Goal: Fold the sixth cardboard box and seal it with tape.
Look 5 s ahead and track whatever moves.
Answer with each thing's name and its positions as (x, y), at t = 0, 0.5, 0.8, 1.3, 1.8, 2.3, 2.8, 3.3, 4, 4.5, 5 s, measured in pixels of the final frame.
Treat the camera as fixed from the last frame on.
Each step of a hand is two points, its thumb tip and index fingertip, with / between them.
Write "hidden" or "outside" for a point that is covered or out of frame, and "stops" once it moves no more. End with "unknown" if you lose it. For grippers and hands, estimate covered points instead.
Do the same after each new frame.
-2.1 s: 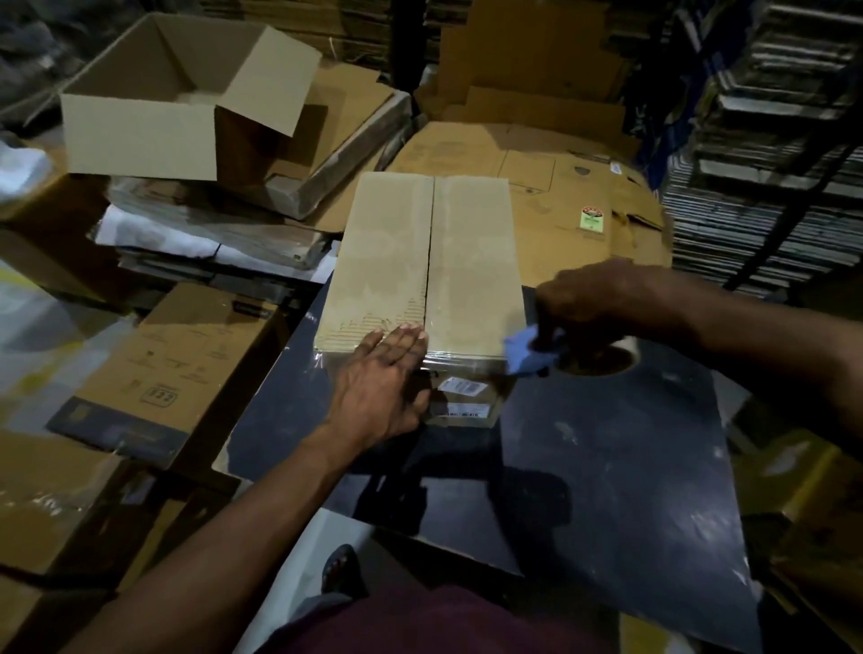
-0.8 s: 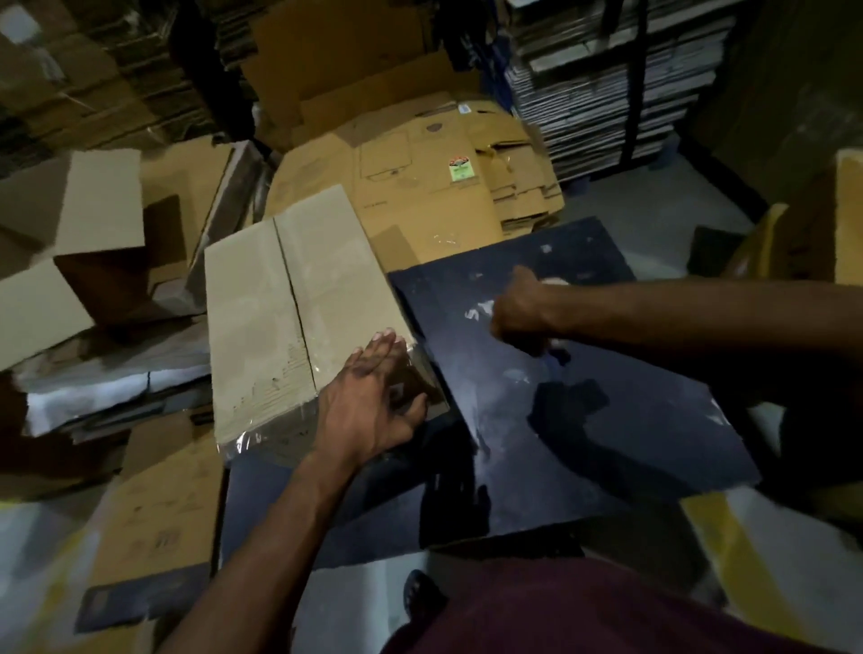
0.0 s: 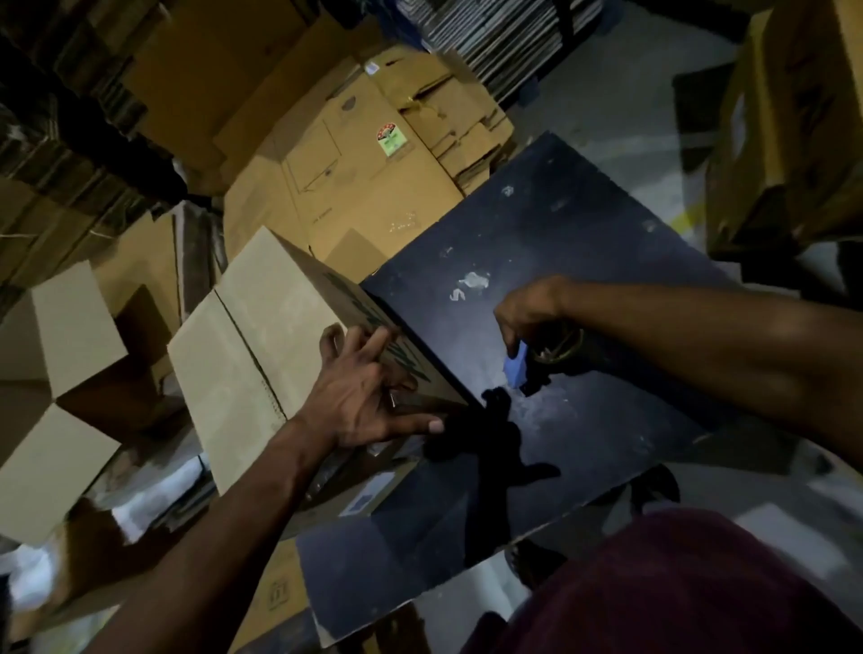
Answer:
closed light-brown cardboard box: (307, 378) (303, 386) (284, 410) (275, 420) (273, 435) (272, 431) (282, 442) (290, 434) (263, 439) (255, 446) (256, 456)
blue tape dispenser with tape roll: (539, 356) (525, 340) (542, 318) stops
left hand: (442, 420)/(414, 387) (376, 346)/(387, 338) (373, 364)/(388, 335) (371, 365)/(387, 339) (369, 365)/(384, 338) (369, 366)/(384, 336) (371, 366)/(386, 335) (372, 366)/(387, 338) (260, 445)/(279, 427) (243, 561)/(247, 508) (257, 557)/(253, 504)
right hand: (520, 356)/(527, 349) (515, 329)/(505, 327) (486, 369)/(451, 339) (408, 433)/(404, 373) (402, 481)/(394, 433) (395, 451)/(401, 408) (371, 389)/(378, 371) (408, 388)/(409, 360) (360, 492)/(362, 490) (339, 541)/(334, 524) (313, 550)/(320, 538)

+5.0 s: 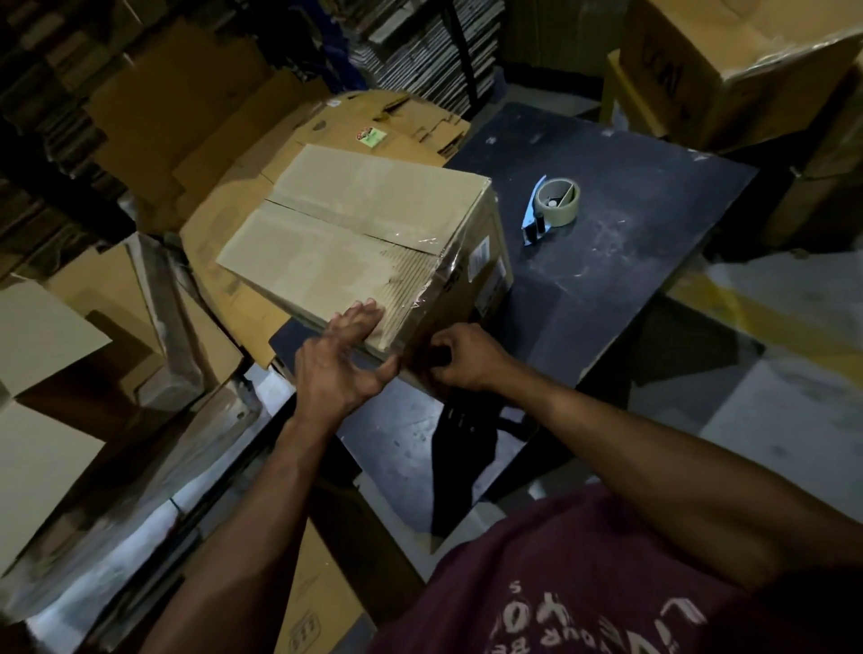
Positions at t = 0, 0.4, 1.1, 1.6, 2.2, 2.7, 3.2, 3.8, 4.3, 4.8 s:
closed light-brown cardboard box: (380, 259) (378, 262) (372, 265) (366, 260) (361, 253) (366, 252) (371, 237) stops
left hand: (398, 353)/(381, 309) (408, 339)/(383, 300) (421, 357)/(383, 297) (387, 279)/(374, 290) (402, 317)/(379, 304) (418, 321)/(387, 313) (401, 246)/(395, 229) (410, 240)/(407, 222) stops
right hand: (431, 375)/(435, 366) (451, 370)/(437, 359) (468, 380)/(454, 362) (412, 231)/(444, 283) (424, 255)/(460, 292) (424, 317)/(459, 298) (375, 293)/(427, 245) (433, 258)/(476, 232) (450, 251)/(485, 231) (451, 220)/(488, 202)

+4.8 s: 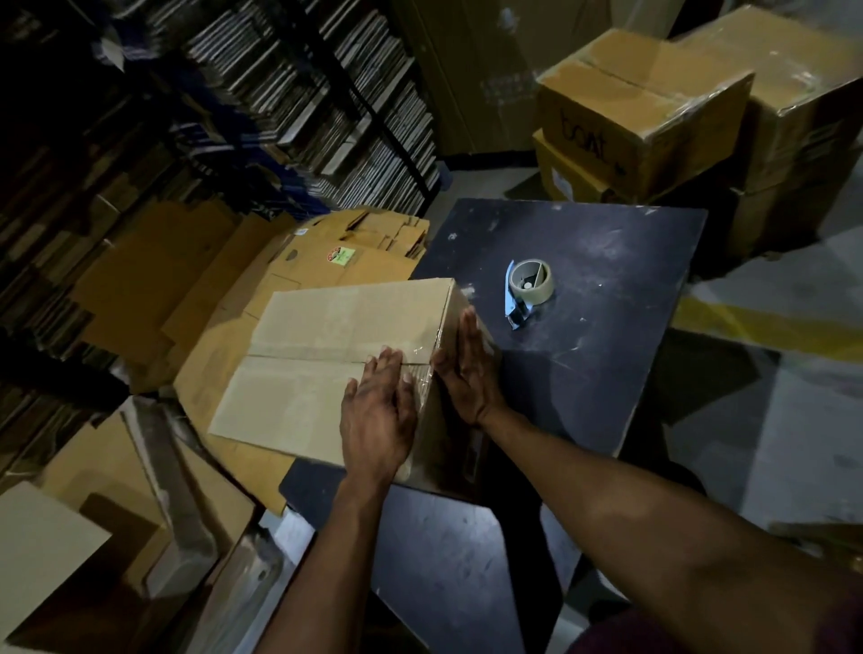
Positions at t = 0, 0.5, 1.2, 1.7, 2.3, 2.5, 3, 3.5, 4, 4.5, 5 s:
closed light-brown cardboard box: (364, 383) (363, 388) (358, 402) (354, 393) (400, 373) (380, 383) (358, 405) (345, 428) (359, 407) (351, 399) (354, 397)
blue tape dispenser with tape roll: (527, 287) (527, 287) (527, 287) (527, 287) (527, 287) (527, 287) (527, 287) (527, 287) (527, 287) (520, 297) (538, 301)
left hand: (403, 374)/(397, 351) (335, 394)/(320, 369) (346, 464)/(326, 449) (390, 455)/(348, 473) (288, 433)/(303, 469) (239, 436)/(205, 468) (403, 405)/(359, 415) (281, 529)/(236, 533) (341, 458)/(309, 470) (443, 375)/(382, 370) (444, 374)/(384, 371)
right hand: (438, 347)/(468, 311) (422, 423)/(452, 354) (435, 460)/(432, 359) (413, 341)/(434, 305) (414, 449)/(452, 407) (396, 505)/(424, 466) (391, 332)/(389, 318) (378, 487)/(386, 471) (408, 351)/(413, 344) (519, 297)/(495, 296) (536, 287)/(524, 293)

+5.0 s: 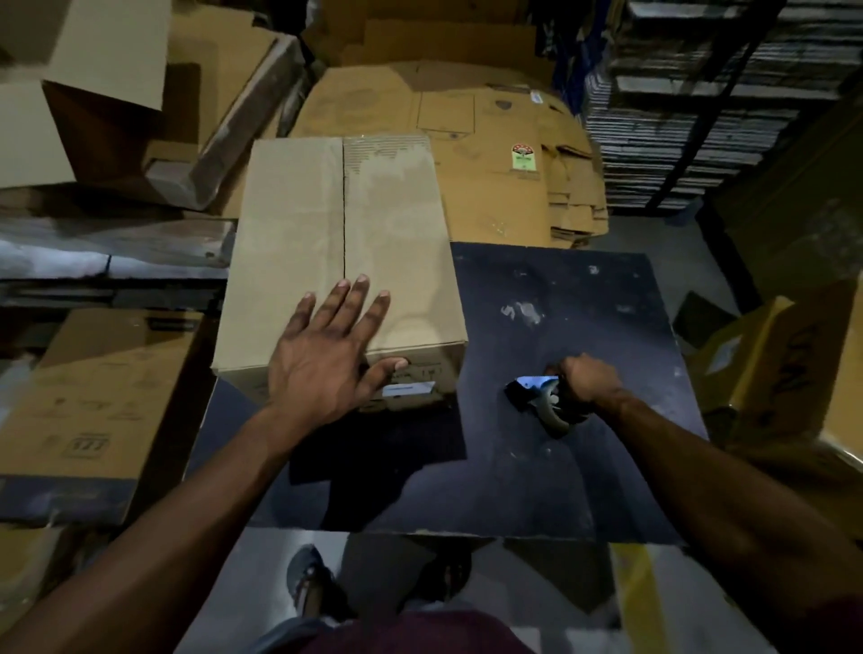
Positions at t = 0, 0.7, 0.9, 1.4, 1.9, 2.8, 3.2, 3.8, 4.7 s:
closed light-brown cardboard box: (343, 270) (330, 283) (330, 283) (330, 283) (330, 283) (330, 283) (330, 283) (340, 275) (338, 281)
blue tape dispenser with tape roll: (549, 399) (379, 298) (302, 309) (189, 373) (282, 376) (294, 362) (294, 357) (318, 351) (421, 340)
left hand: (399, 353)/(378, 288) (310, 290)/(351, 305) (232, 303)/(291, 324) (186, 340)/(196, 361) (175, 375)/(176, 392) (210, 358)/(209, 387) (209, 358)/(232, 394) (278, 414)/(270, 338) (336, 414)/(340, 336)
right hand: (564, 391)/(554, 379) (430, 300)/(415, 241) (359, 293)/(343, 245) (262, 373)/(197, 287) (326, 360)/(264, 348) (310, 354)/(270, 340) (289, 355)/(278, 340) (298, 350)/(310, 331) (446, 302)/(434, 296)

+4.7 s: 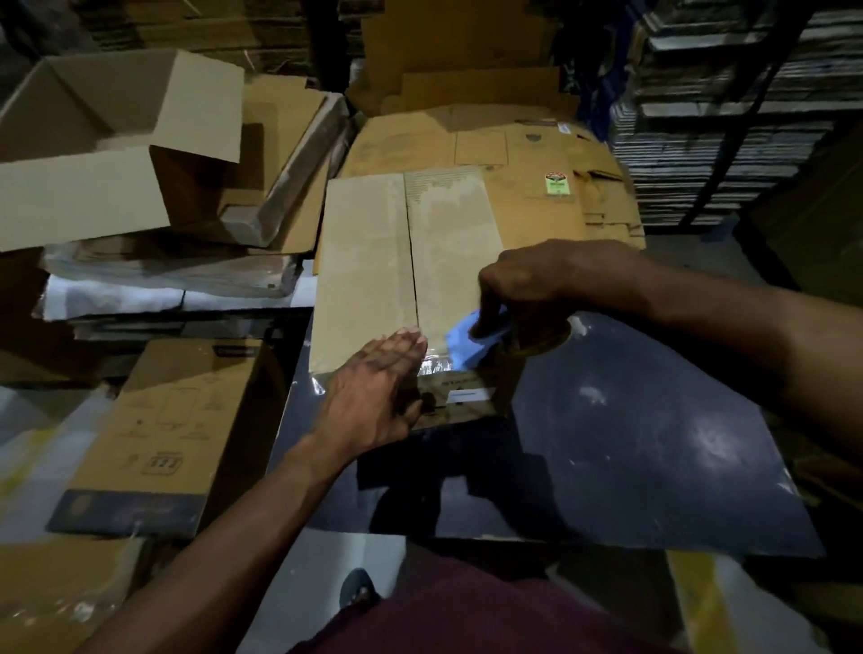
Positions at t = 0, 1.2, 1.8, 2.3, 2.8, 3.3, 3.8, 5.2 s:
closed light-brown cardboard box: (410, 294) (434, 287) (449, 288) (450, 289) (451, 292) (425, 289) (415, 280) (413, 287)
blue tape dispenser with tape roll: (496, 337) hidden (642, 351) (613, 417) (583, 427) (592, 422) stops
left hand: (417, 410)/(417, 340) (512, 404)/(504, 336) (529, 397)/(511, 338) (555, 394)/(532, 353) (533, 312)/(558, 296) (517, 325)/(537, 303) (515, 326)/(533, 304) (512, 326)/(530, 305)

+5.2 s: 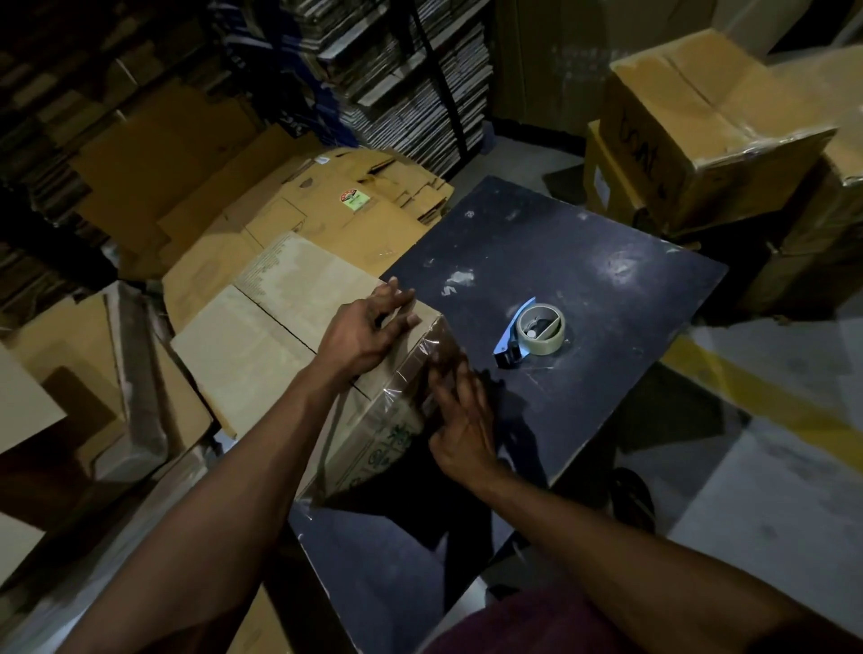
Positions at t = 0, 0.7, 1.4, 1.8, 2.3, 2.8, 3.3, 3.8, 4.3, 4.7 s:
closed light-brown cardboard box: (317, 364) (298, 385) (288, 399) (296, 401) (298, 404) (305, 390) (305, 391) (316, 388) (329, 382) (339, 372)
left hand: (414, 318)/(411, 292) (289, 517)/(289, 448) (324, 490)/(293, 446) (331, 491)/(290, 448) (305, 482)/(278, 446) (322, 503)/(280, 445) (328, 503)/(285, 437) (335, 505)/(290, 454) (386, 386)/(370, 366) (410, 385)/(386, 359)
right hand: (437, 428)/(433, 362) (308, 396)/(291, 387) (303, 414)/(314, 392) (306, 424)/(315, 403) (296, 477)/(312, 407) (315, 473)/(315, 400) (357, 465)/(321, 399) (363, 440)/(329, 402) (420, 321)/(411, 318) (440, 332)/(412, 316)

